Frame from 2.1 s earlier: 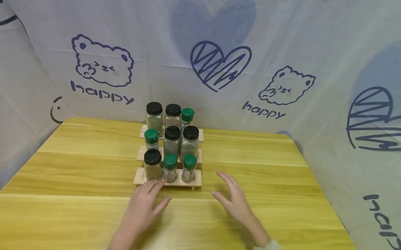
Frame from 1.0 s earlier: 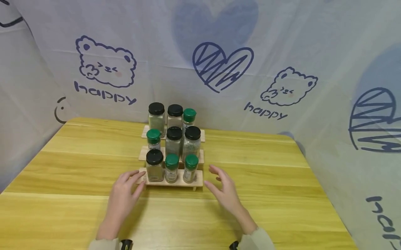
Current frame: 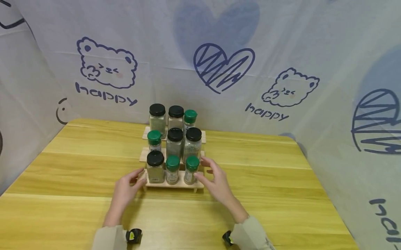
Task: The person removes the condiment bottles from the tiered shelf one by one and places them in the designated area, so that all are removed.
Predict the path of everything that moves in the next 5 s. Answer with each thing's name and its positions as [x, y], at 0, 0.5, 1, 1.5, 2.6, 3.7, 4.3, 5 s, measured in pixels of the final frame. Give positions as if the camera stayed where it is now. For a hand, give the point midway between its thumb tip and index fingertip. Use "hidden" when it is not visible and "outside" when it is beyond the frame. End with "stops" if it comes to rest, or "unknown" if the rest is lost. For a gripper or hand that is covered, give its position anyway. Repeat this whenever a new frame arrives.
small green-capped spice bottle: [191, 170] [191, 170] [191, 170] [195, 170] [218, 159] [213, 149] stops
right hand: [196, 163] [192, 162] [191, 162] [195, 162] [219, 152] [213, 142] stops

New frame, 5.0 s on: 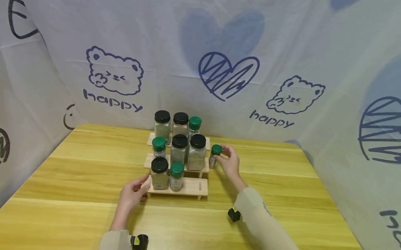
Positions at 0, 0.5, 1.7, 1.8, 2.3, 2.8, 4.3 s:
right hand: [215, 149] [220, 152] [218, 163] [217, 164] [209, 168] [199, 168] [177, 170]

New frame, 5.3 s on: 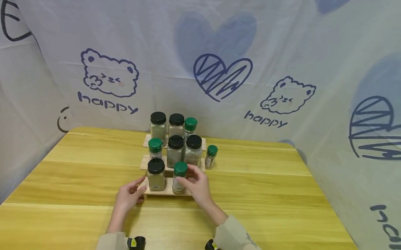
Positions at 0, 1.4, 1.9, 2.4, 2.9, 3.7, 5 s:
small green-capped spice bottle: [180, 177] [205, 176] [214, 172] [222, 167] [223, 161] stops
right hand: [180, 169] [204, 169] [213, 166] [221, 162] [222, 156] [221, 152] [226, 155]

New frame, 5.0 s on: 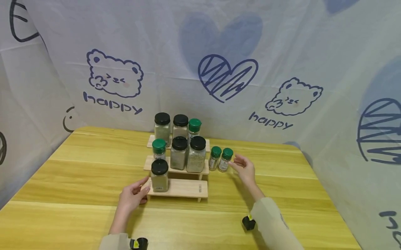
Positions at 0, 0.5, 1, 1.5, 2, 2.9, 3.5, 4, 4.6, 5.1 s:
right hand: [229, 157] [231, 159] [226, 163] [218, 169] [209, 173] [187, 175] [174, 172] [168, 170] [164, 168] [163, 168]

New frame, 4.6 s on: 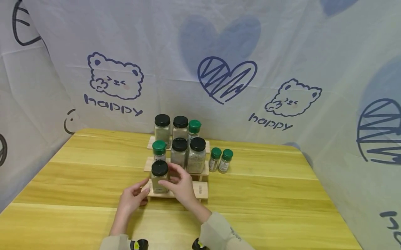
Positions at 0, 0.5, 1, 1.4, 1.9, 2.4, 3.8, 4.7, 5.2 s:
black-capped square spice jar: [160, 177] [160, 177] [162, 176] [165, 176] [172, 177] [179, 178] [209, 178] [230, 176] [239, 169]
right hand: [164, 169] [163, 169] [164, 169] [168, 169] [175, 169] [182, 171] [212, 171] [231, 170] [239, 163]

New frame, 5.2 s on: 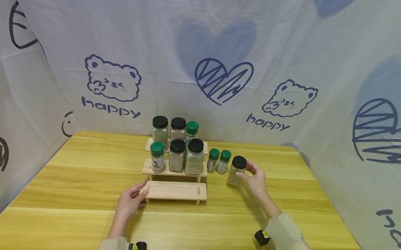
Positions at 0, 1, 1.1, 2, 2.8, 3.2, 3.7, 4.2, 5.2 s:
black-capped square spice jar: [237, 170] [237, 162] stops
right hand: [237, 164] [237, 158] [236, 158] [235, 157] [236, 158] [238, 159] [239, 162] [231, 164] [214, 161]

